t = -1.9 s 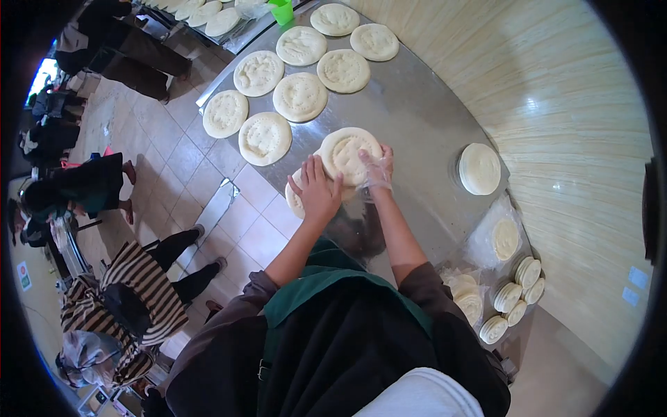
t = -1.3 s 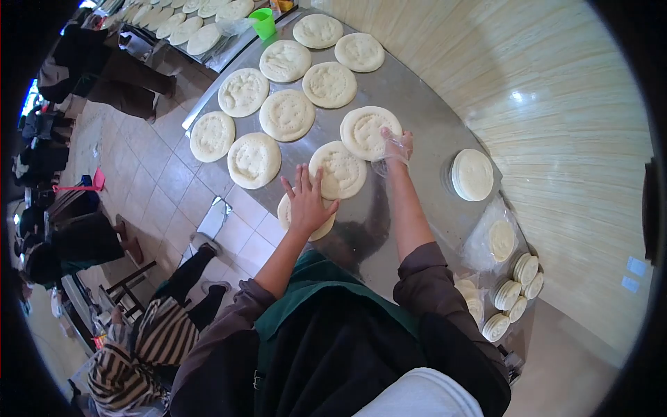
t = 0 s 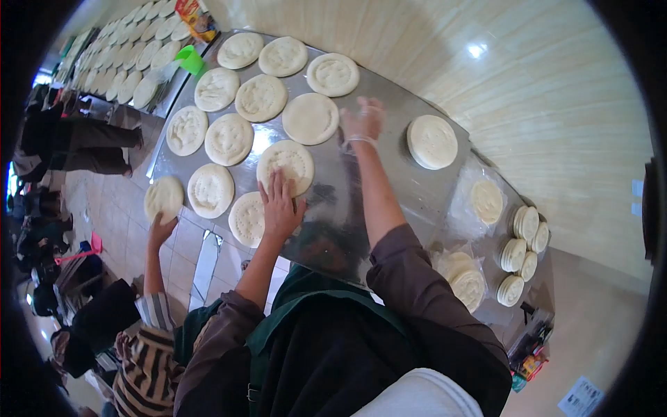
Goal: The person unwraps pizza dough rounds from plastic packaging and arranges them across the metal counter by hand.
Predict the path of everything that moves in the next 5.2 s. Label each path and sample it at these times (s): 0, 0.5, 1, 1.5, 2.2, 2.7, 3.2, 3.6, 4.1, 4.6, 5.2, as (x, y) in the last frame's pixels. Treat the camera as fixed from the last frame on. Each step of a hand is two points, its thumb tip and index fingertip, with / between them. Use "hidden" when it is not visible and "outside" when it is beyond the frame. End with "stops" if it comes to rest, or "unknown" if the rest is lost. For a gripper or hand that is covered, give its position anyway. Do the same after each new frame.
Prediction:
pizza dough round: hidden hidden hidden (313, 236) (307, 247) (301, 247) stops
pizza dough round: hidden hidden hidden hidden (332, 212) (338, 201) stops
pizza dough round: (432, 142) (419, 144) (351, 202) (344, 230) (345, 194) (358, 149) stops
pizza dough round: hidden hidden (417, 149) (417, 149) (417, 149) (418, 148) (395, 116) (384, 101) stops
pizza dough round: (514, 254) (514, 254) (514, 254) (514, 254) (514, 254) (514, 254) (514, 254) (514, 254) (521, 258) (513, 250) (425, 275)
left hand: (302, 199)/(293, 180) (401, 143)/(391, 136) (347, 220)/(318, 206) (338, 250)/(308, 233) (322, 278)/(321, 248) (343, 249)/(349, 222) (341, 246)/(348, 221) (343, 247)/(350, 222) (445, 275)/(450, 258) (486, 291)/(493, 278) (429, 291)/(412, 282)
right hand: (345, 114)/(374, 96) (418, 146)/(438, 140) (359, 216)/(384, 193) (354, 225)/(368, 214) (363, 192)/(378, 188) (394, 143)/(412, 141) (404, 108)/(420, 115) (395, 111)/(407, 113) (518, 261)/(512, 261) (522, 259)/(516, 260) (450, 286)/(445, 261)

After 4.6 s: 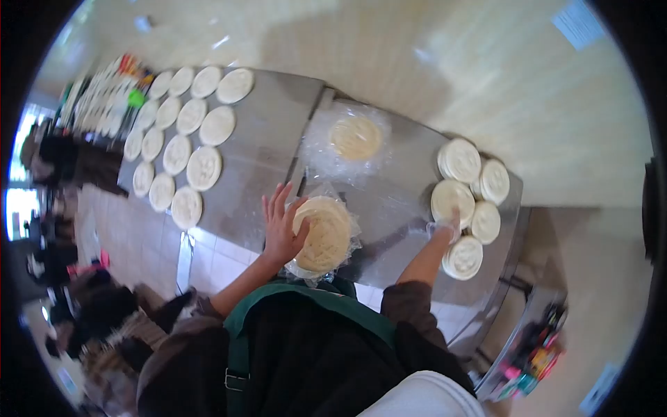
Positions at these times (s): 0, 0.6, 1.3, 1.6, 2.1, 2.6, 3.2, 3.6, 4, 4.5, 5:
pizza dough round: hidden hidden (216, 207) (221, 219) stops
pizza dough round: hidden hidden hidden hidden (262, 172) (253, 171) (241, 175) stops
pizza dough round: hidden hidden hidden hidden hidden (234, 121) (246, 119) (250, 128) (256, 129) stops
pizza dough round: (452, 202) (238, 210) (206, 228) (230, 186) (272, 120) (286, 89) (273, 88) stops
left hand: (306, 220)/(305, 199) (221, 213)/(220, 210) (195, 230)/(190, 229) (216, 188)/(210, 190) (183, 215)/(174, 218) (236, 192)/(229, 170) (263, 149)/(259, 131) (257, 157)/(252, 141) (268, 182)/(269, 166) (411, 258)/(415, 244) (455, 234)/(447, 224)
right hand: (457, 206)/(453, 212) (236, 206)/(245, 186) (203, 217)/(211, 201) (225, 178)/(240, 165) (274, 112)/(293, 104) (293, 83)/(306, 88) (278, 89)/(288, 87) (284, 90)/(295, 87) (338, 141)/(349, 138) (475, 262)/(477, 265) (485, 243)/(486, 247)

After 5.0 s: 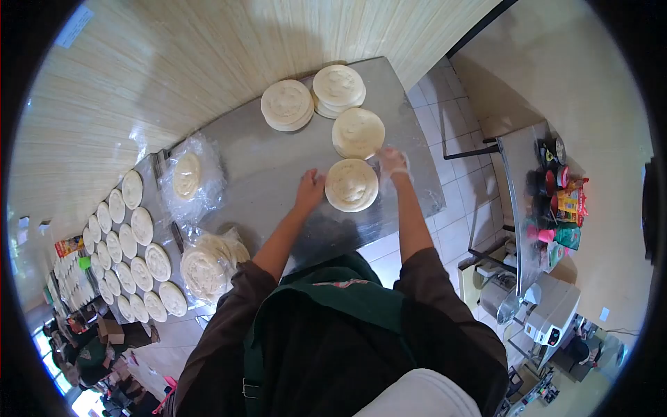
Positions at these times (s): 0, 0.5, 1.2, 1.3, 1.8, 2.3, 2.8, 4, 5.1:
pizza dough round: (339, 88) (339, 88) (348, 85) (355, 82) (392, 133) (390, 119) (402, 161) (420, 202) (419, 199)
pizza dough round: (287, 104) (287, 104) (287, 104) (287, 104) (287, 104) (287, 104) (287, 104) (287, 104) (337, 129)
pizza dough round: (359, 133) (322, 145) (289, 162) stops
left hand: (323, 173)/(314, 168) (304, 154)/(295, 155) (346, 94)/(326, 101) (353, 93)/(332, 97) (360, 103)/(359, 88) (366, 123)/(353, 113) (385, 134)/(384, 113) (380, 156)/(376, 129) (330, 136)/(310, 137)
right hand: (371, 151)/(384, 151) (331, 144)/(335, 138) (354, 90)/(369, 89) (361, 85)/(376, 86) (404, 140)/(415, 136) (405, 124)/(415, 118) (417, 164)/(427, 154) (429, 203)/(433, 201) (345, 134)/(362, 122)

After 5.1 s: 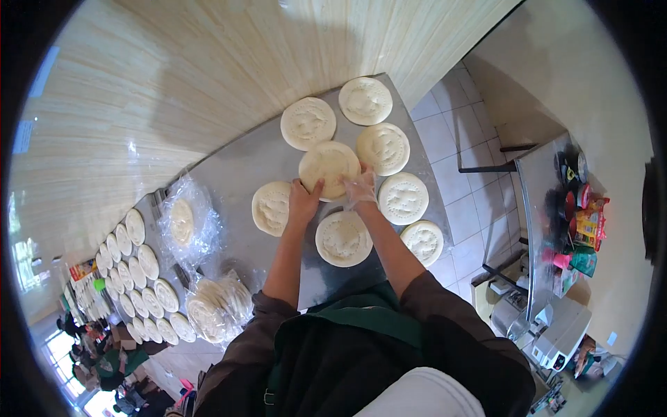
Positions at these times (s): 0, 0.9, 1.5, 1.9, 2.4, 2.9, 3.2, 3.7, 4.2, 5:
pizza dough round: (329, 170) (365, 178) (287, 157) (292, 281) stops
pizza dough round: (344, 239) (344, 239) (344, 239) (344, 239) (340, 233) (254, 150) (262, 143) (339, 242) (321, 267) (342, 274)
pizza dough round: (275, 208) (275, 208) (275, 208) (275, 208) (275, 208) (277, 207) (280, 204) (260, 194) (240, 232) (236, 223)
left hand: (321, 182)/(301, 181) (304, 132)/(275, 127) (274, 175)/(270, 163) (279, 275)/(261, 266) (326, 254)/(312, 240) (293, 229)/(264, 208) (289, 231)/(265, 204) (258, 219)/(238, 201) (263, 257)/(237, 237) (245, 257)/(216, 255)
right hand: (339, 175)/(359, 159) (380, 182)/(394, 177) (385, 278)/(393, 271) (384, 264)/(397, 253) (347, 245)/(365, 224) (255, 149)/(266, 136) (262, 140)/(276, 128) (350, 238)/(355, 230) (326, 260)/(335, 245) (353, 268)/(364, 259)

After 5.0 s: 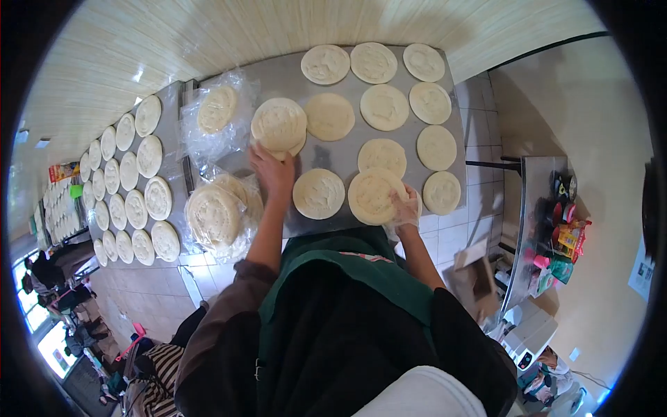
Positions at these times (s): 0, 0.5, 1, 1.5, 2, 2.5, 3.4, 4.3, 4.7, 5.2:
pizza dough round: (319, 194) (335, 164) stops
pizza dough round: (377, 196) (392, 201) (379, 176) (390, 229) (363, 221) (343, 143) (273, 75) stops
pizza dough round: hidden hidden hidden hidden hidden hidden hidden (270, 136) (270, 136) (280, 163)
pizza dough round: hidden hidden hidden hidden hidden hidden hidden (297, 184) (291, 215) (293, 218)
pizza dough round: (279, 124) (279, 126) (279, 126) (279, 126) (279, 126) (279, 126) (279, 125) (330, 127) (316, 124) (302, 111)
left hand: (287, 152)/(257, 141) (338, 192)/(332, 157) (335, 192)/(330, 165) (350, 220)/(355, 201) (341, 207)/(350, 212) (297, 182)/(285, 173) (271, 143)/(251, 138) (281, 203)/(276, 198) (307, 203)/(282, 194) (302, 179)/(287, 160)
right hand: (392, 190)/(400, 185) (410, 198)/(419, 196) (396, 178)/(397, 174) (404, 231)/(404, 224) (376, 223)/(379, 214) (364, 142)/(366, 139) (281, 106)/(290, 96) (343, 118)/(346, 117) (327, 113)/(334, 110) (313, 99)/(317, 98)

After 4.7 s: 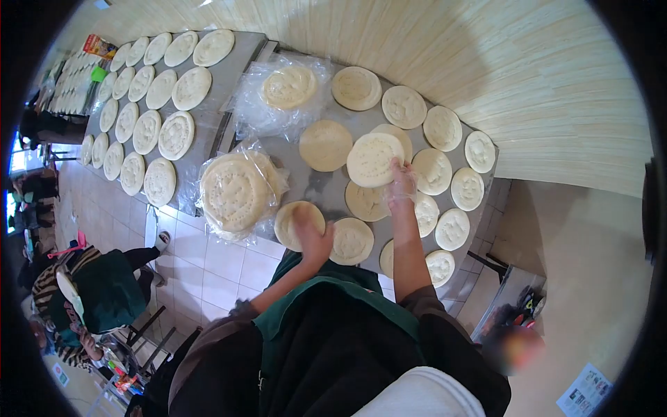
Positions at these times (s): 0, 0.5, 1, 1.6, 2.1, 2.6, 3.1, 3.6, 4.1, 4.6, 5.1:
pizza dough round: (326, 145) (322, 176) (318, 184) (318, 184) hidden hidden hidden hidden hidden hidden hidden
pizza dough round: (375, 160) (368, 140) (338, 132) stops
plastic-wrapped dough round: (235, 192) (235, 192) (235, 192) (208, 220) (257, 252) (198, 215) (195, 232) (226, 267) (231, 261) (276, 253) (284, 283)
left hand: (328, 226)/(309, 205) (335, 201)/(331, 176) (294, 238)/(288, 221) (188, 267)/(194, 232) (229, 305)/(226, 266) (147, 256)/(164, 222) (142, 254)/(165, 230) (150, 270)/(147, 225) (156, 242)/(163, 226) (161, 217)/(163, 204) (231, 259)/(231, 252)
right hand: (394, 157)/(397, 156) (386, 137)/(387, 136) (337, 139)/(344, 135) (214, 264)/(220, 245) (337, 248)/(334, 229) (257, 252)/(264, 244) (221, 254)/(238, 216) (232, 293)/(253, 266) (230, 263)/(247, 243) (297, 256)/(305, 233) (314, 299)/(317, 280)

